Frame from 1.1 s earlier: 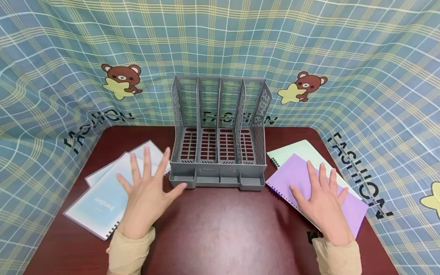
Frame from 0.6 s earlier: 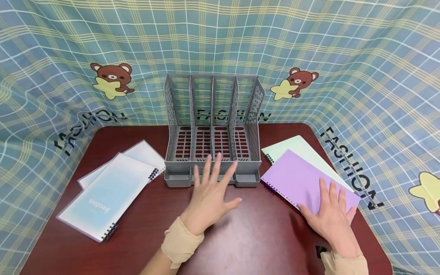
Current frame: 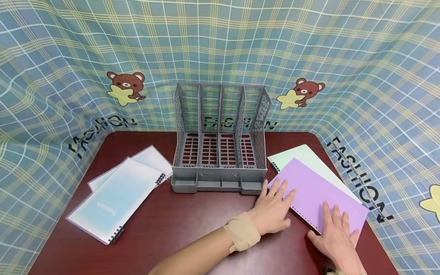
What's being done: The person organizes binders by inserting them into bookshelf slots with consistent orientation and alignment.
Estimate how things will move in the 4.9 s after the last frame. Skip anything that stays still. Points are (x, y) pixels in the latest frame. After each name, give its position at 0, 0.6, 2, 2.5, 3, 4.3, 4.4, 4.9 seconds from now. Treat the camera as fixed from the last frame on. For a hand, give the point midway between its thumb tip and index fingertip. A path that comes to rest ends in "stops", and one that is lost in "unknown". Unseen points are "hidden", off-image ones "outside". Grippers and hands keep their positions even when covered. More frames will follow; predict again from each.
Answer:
purple binder notebook: (317, 197) (317, 199) (313, 193) (316, 187) hidden (289, 98) (283, 100) (266, 113)
left hand: (293, 205) (294, 200) (293, 206) (303, 199) (276, 140) (175, 152) (176, 153) (177, 155)

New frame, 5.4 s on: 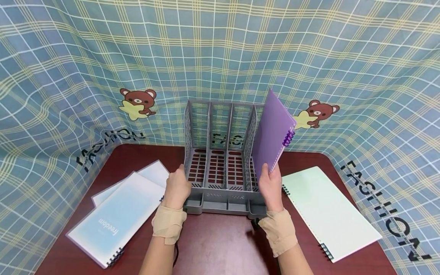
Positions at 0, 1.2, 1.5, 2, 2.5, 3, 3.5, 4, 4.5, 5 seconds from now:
purple binder notebook: (273, 136) (277, 148) stops
left hand: (185, 173) (185, 172) (185, 172) (189, 164) (254, 178) (311, 211) (309, 211) (308, 213) (309, 218) (308, 219)
right hand: (269, 158) (271, 171) (271, 170) (290, 167) (338, 190) (324, 218) (321, 226) (323, 228) stops

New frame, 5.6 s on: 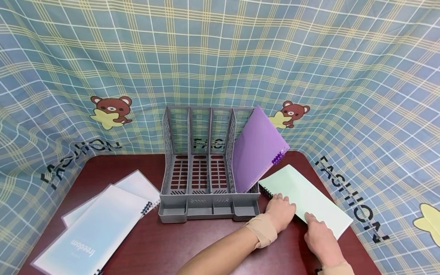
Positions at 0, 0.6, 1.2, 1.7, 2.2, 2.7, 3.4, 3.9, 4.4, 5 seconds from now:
light green binder notebook: (305, 199) (312, 198) (327, 194) (376, 171) (388, 149) (374, 117) (323, 105) (283, 116) (265, 125) (259, 131)
left hand: (291, 212) (304, 207) (335, 200) (307, 165) (245, 149) (188, 154) (161, 173) (166, 179) stops
right hand: (310, 223) (323, 217) (354, 213) (380, 211) (371, 179) (348, 164) (288, 156) (267, 158) (256, 159) (251, 162)

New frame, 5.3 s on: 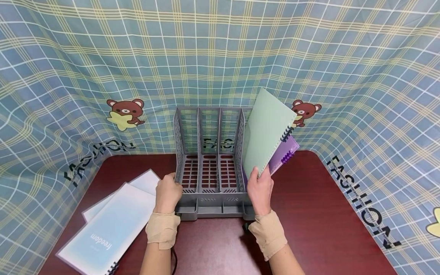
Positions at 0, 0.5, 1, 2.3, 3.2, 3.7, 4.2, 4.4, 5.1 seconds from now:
light green binder notebook: (267, 134) (268, 135) (262, 143) (267, 151) stops
left hand: (175, 178) (176, 178) (176, 178) (175, 178) (165, 175) (126, 209) (122, 238) (118, 242) (109, 242)
right hand: (258, 165) (258, 164) (251, 174) (262, 180) (275, 173) (198, 181) (144, 211) (136, 221) (125, 231)

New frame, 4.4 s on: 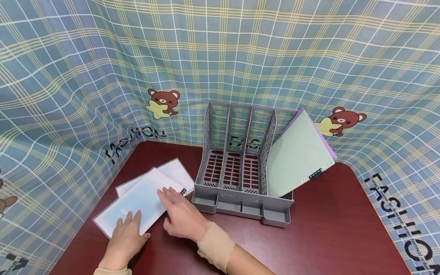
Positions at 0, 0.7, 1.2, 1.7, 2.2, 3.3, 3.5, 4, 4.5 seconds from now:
translucent blue notebook with black rings: (137, 205) (139, 203) (137, 204) (135, 202) (121, 175) (300, 124) (303, 129) (283, 142) (264, 147)
left hand: (144, 222) (137, 221) (134, 221) (135, 215) (107, 179) (191, 161) (199, 163) (201, 169) (201, 168)
right hand: (162, 205) (151, 213) (148, 213) (148, 207) (154, 185) (288, 166) (289, 165) (277, 164) (264, 167)

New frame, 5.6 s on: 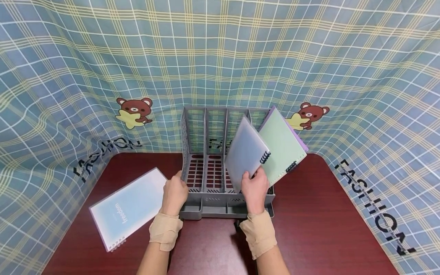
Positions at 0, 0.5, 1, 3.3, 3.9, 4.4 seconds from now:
translucent blue notebook with white rings: (131, 208) (131, 208) (131, 208) (130, 201) (96, 189) (153, 149)
left hand: (182, 175) (178, 171) (143, 186) (112, 223) (108, 198) (101, 171)
right hand: (249, 171) (260, 160) (228, 161) unknown

